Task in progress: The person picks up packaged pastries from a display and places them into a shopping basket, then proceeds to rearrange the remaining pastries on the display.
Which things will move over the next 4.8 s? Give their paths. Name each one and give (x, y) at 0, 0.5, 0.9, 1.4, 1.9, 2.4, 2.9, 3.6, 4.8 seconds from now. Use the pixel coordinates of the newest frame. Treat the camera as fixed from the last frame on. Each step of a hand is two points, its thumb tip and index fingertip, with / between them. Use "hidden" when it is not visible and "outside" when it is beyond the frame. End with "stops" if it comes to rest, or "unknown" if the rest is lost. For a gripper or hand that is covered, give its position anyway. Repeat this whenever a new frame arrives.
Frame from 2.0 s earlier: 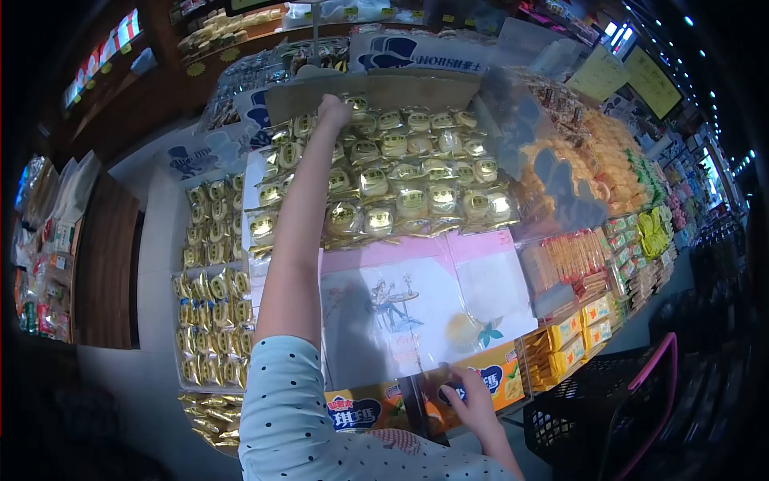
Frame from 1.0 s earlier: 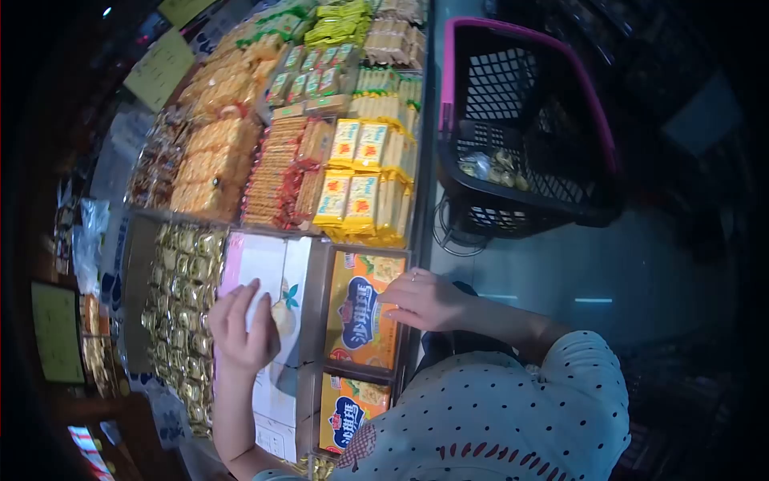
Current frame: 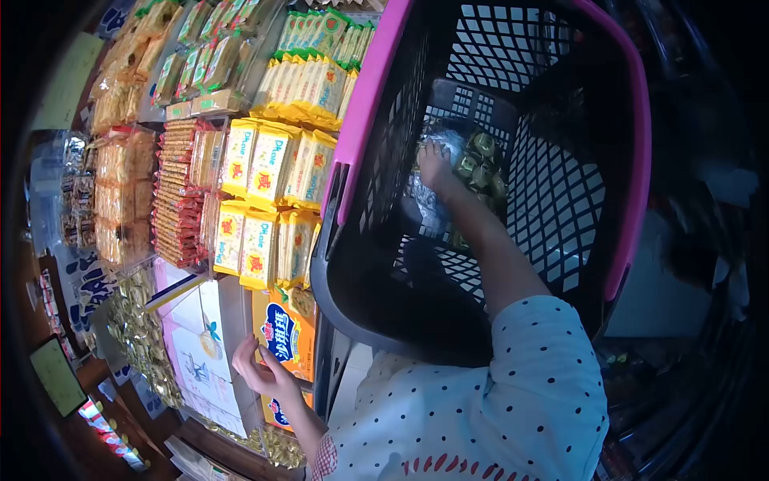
gold-wrapped round pastry: (431, 167) (429, 150) (499, 140) (282, 317) (228, 397) (243, 355) (370, 330) (257, 370) (218, 416)
gold-wrapped round pastry: hidden hidden hidden hidden hidden (504, 166) (465, 446) (241, 378) hidden
gold-wrapped round pastry: hidden hidden hidden hidden hidden hidden hidden (478, 150) outside
left hand: (259, 347)/(253, 340) (247, 340)/(240, 331) (367, 375)/(288, 286) (294, 399)/(253, 328) (223, 415)/(214, 389) (232, 390)/(225, 349) (349, 408)/(335, 310) (227, 410)/(221, 375) (207, 456)/(198, 439)
right hand: (421, 162)/(424, 146) (434, 161)/(431, 136) (523, 181)/(513, 96) (482, 132)/(517, 86) (489, 175)/(494, 175) (493, 156)/(496, 148) (445, 325)/(414, 289) (467, 172)/(464, 167) outside

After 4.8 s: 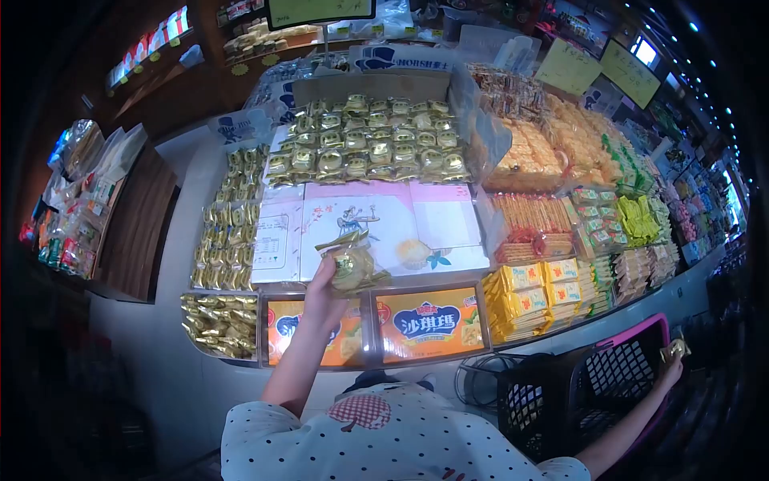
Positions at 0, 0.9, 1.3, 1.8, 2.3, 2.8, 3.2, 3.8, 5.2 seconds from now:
gold-wrapped round pastry: (350, 266) (367, 191) (367, 190) (365, 192) (351, 184) (350, 186) (357, 190) (353, 187) (397, 146)
gold-wrapped round pastry: hidden hidden hidden hidden (362, 174) (414, 98) stops
gold-wrapped round pastry: (674, 351) (437, 106) stops
left hand: (329, 257)/(348, 244) (350, 172)/(363, 167) (352, 171)/(366, 170) (349, 175)/(363, 175) (335, 171)/(347, 164) (331, 172)/(343, 165) (338, 175)/(349, 170) (336, 174)/(342, 167) (342, 176)/(351, 169)
right hand: (679, 350)/(672, 350) (432, 102)/(441, 104) (437, 103)/(448, 103) (430, 105)/(438, 100) (364, 171)/(363, 171) (410, 97)/(417, 100) (406, 101)/(413, 97) (367, 158)/(368, 150) (380, 161)/(383, 150)

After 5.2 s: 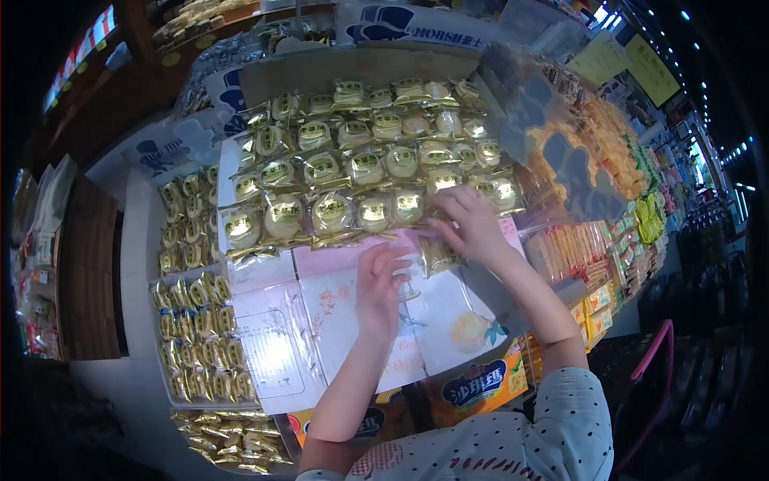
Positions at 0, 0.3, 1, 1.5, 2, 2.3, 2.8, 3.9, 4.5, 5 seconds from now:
gold-wrapped round pastry: (439, 254) (438, 253) (409, 192) (458, 194) hidden hidden hidden hidden hidden hidden
gold-wrapped round pastry: hidden hidden hidden hidden hidden hidden hidden (597, 388) (663, 407) (637, 404)
left hand: (383, 271)/(386, 243) (377, 270)/(390, 248) (374, 270)/(383, 252) (376, 270)/(387, 249) (395, 275)/(404, 257) (496, 323)/(498, 301) (605, 385)/(606, 378) (619, 372)/(622, 362) (658, 408)/(650, 394) (644, 411)/(634, 388)
right hand: (434, 225)/(434, 202) (439, 273)/(438, 237) (389, 193)/(420, 170) (431, 245)/(453, 217) (597, 410)/(616, 402) (648, 460)/(659, 459) (621, 394)/(622, 388) (598, 391)/(603, 376) (655, 420)/(674, 400) (672, 384)/(675, 378)

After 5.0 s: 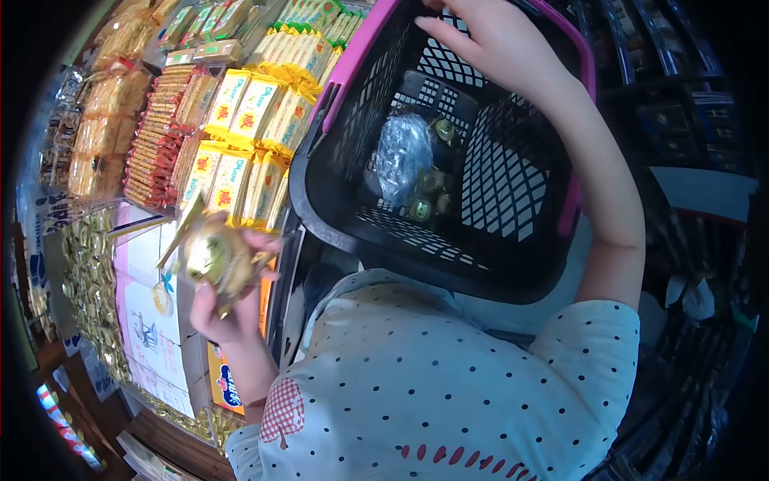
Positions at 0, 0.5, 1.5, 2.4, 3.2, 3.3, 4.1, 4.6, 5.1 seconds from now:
gold-wrapped round pastry: (216, 256) (185, 332) (178, 350) (116, 393) (57, 280) (56, 276) (57, 327) (57, 327) hidden
gold-wrapped round pastry: (443, 131) (441, 123) hidden (47, 332) (63, 268) (62, 270) (59, 302) (71, 307) (59, 337)
left hand: (198, 284)/(221, 211) (165, 340)/(170, 306) (170, 353)/(175, 333) (113, 402)/(111, 394) (55, 281)/(55, 292) (55, 277)/(54, 287) (65, 309)/(65, 302) (71, 311)/(73, 315) (55, 340)/(51, 343)
right hand: (433, 24)/(431, 6) (431, 121)/(443, 108) (451, 82)/(465, 88) (37, 297)/(42, 303) (58, 271)/(65, 247) (57, 274)/(64, 250) (56, 305)/(57, 286) (93, 337)/(83, 322) (111, 368)/(97, 356)

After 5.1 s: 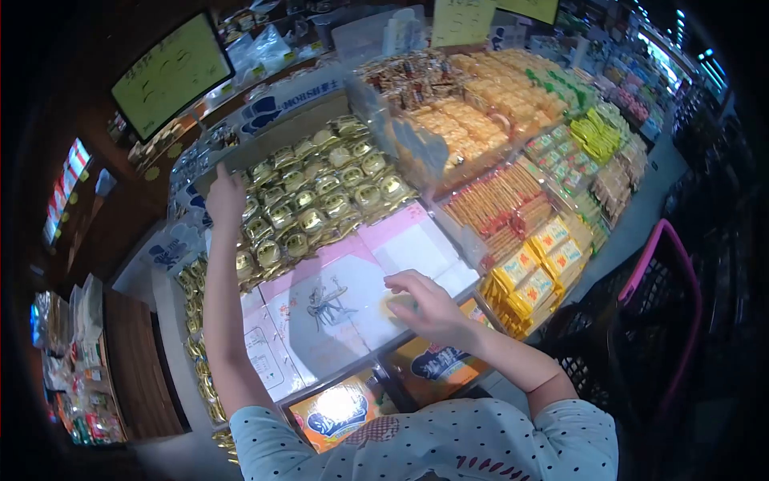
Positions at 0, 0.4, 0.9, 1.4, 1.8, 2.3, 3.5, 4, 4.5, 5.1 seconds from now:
gold-wrapped round pastry: hidden hidden hidden hidden hidden (656, 311) (654, 308) (651, 302) (648, 297) (648, 295)
left hand: (238, 174)/(223, 165) (460, 288)/(478, 272) (652, 332)/(660, 326) (653, 337)/(657, 324) (647, 328)/(653, 312) (654, 319)/(657, 295) (657, 308)/(653, 298) unknown
right hand: (392, 308)/(389, 282) (568, 362)/(573, 348) (642, 344)/(644, 336) (586, 361)/(587, 354) (608, 344)/(607, 337) (664, 303)/(660, 309) (626, 314)/(620, 315) unknown

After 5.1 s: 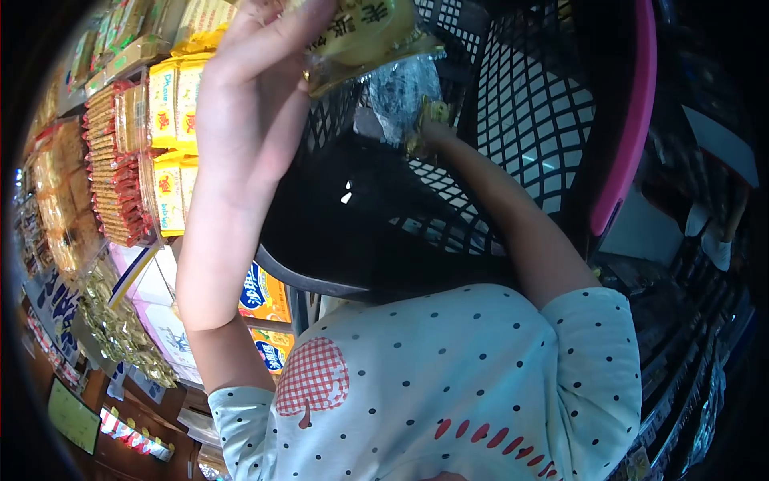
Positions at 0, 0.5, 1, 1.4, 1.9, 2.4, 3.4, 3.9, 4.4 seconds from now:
gold-wrapped round pastry: (367, 30) (329, 10) (157, 390) (198, 398) (198, 391) (169, 377) (154, 366) (158, 369) (158, 376)
gold-wrapped round pastry: hidden outside (117, 383) (184, 394) hidden hidden hidden (143, 368) (93, 343)
gold-wrapped round pastry: (435, 114) (425, 101) (405, 77) hidden (156, 382) (156, 338) (70, 294) (82, 350) (82, 350)
gold-wrapped round pastry: (419, 142) (425, 125) (438, 90) (131, 470) (181, 400) (171, 340) (161, 358) stops
left hand: (251, 19)/outside (308, 16)/outside (146, 411)/(107, 352) (198, 410)/(185, 394) (196, 399)/(186, 386) (168, 384)/(160, 374) (155, 374)/(147, 362) (156, 376)/(150, 365) (157, 388)/(144, 366)
right hand: (417, 152)/(425, 127) (396, 124)/(398, 101) (425, 104)/(406, 83) unknown

